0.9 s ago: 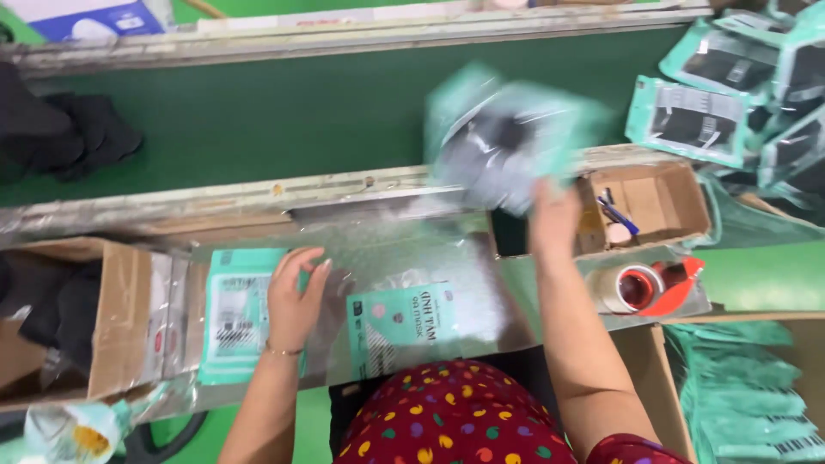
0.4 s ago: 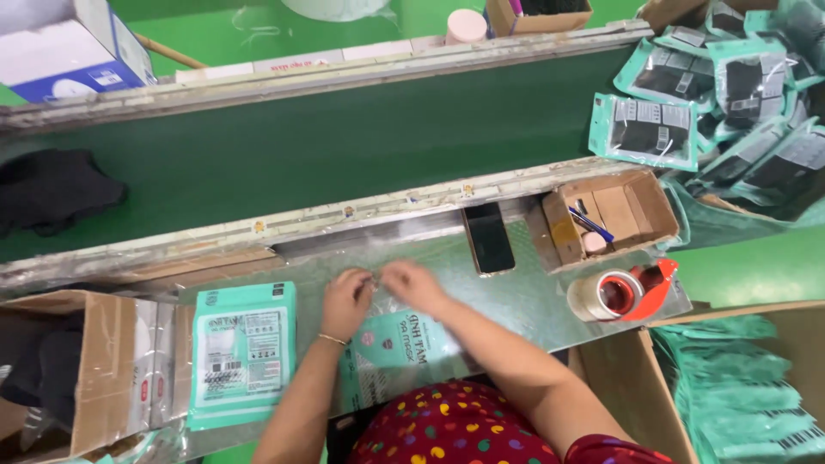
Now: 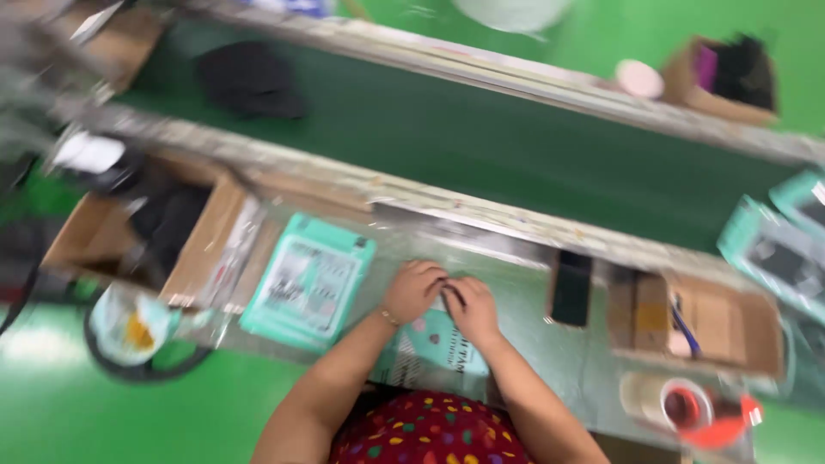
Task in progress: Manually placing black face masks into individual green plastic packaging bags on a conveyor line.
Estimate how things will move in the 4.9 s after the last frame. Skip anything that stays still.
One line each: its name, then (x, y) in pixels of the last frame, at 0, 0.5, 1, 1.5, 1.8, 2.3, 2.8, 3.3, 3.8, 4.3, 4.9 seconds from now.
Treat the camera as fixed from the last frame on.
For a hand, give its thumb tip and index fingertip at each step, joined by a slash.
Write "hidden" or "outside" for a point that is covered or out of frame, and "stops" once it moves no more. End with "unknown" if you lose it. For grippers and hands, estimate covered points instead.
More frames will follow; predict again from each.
stack of black face masks: (249, 80) (249, 80) (326, 96) (447, 283) (447, 293) (439, 315) (451, 290) (469, 290) (454, 293) (447, 319) (475, 328)
green plastic packaging bag: (309, 282) (309, 282) (309, 282) (309, 282) (309, 282) (309, 282) (316, 286) (386, 285) (412, 318) (440, 320) (449, 327)
left hand: (441, 283)/(444, 276) (417, 222)/(421, 201) (339, 126)/(337, 120) (428, 297)/(424, 245) (440, 332)/(437, 256) (420, 306)/(433, 278) (349, 255)/(336, 249) (422, 313)/(433, 308) (417, 268)/(414, 271) (447, 294)/(440, 277) (449, 290)/(443, 284)
right hand: (445, 292)/(448, 283) (444, 293)/(443, 286) (445, 294)/(446, 286) (458, 300)/(473, 270) (447, 320)/(457, 274) (447, 310)/(446, 279) (448, 302)/(449, 280) (447, 307)/(447, 291) (444, 320)/(440, 306) (454, 310)/(459, 293) (458, 309)/(467, 307)

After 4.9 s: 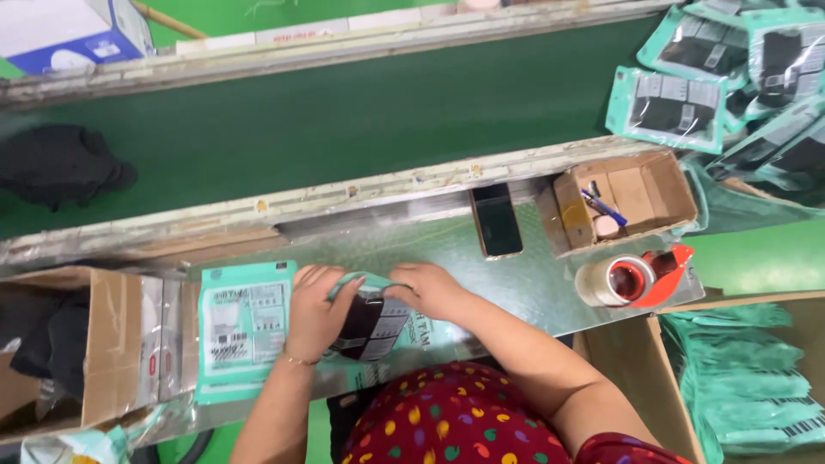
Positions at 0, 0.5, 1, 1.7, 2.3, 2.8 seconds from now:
stack of black face masks: (369, 324) (742, 17) hidden hidden hidden hidden
green plastic packaging bag: (369, 322) (744, 4) hidden hidden hidden hidden
left hand: (363, 284)/(355, 281) (366, 279)/(363, 268) (383, 280)/(388, 261) (382, 282)/(384, 266) (298, 227)/(291, 205) (209, 162)/(201, 148)
right hand: (386, 294)/(395, 288) (553, 157)/(556, 159) (386, 279)/(384, 274) (386, 278)/(388, 273) (382, 284)/(380, 280) (378, 288)/(378, 283)

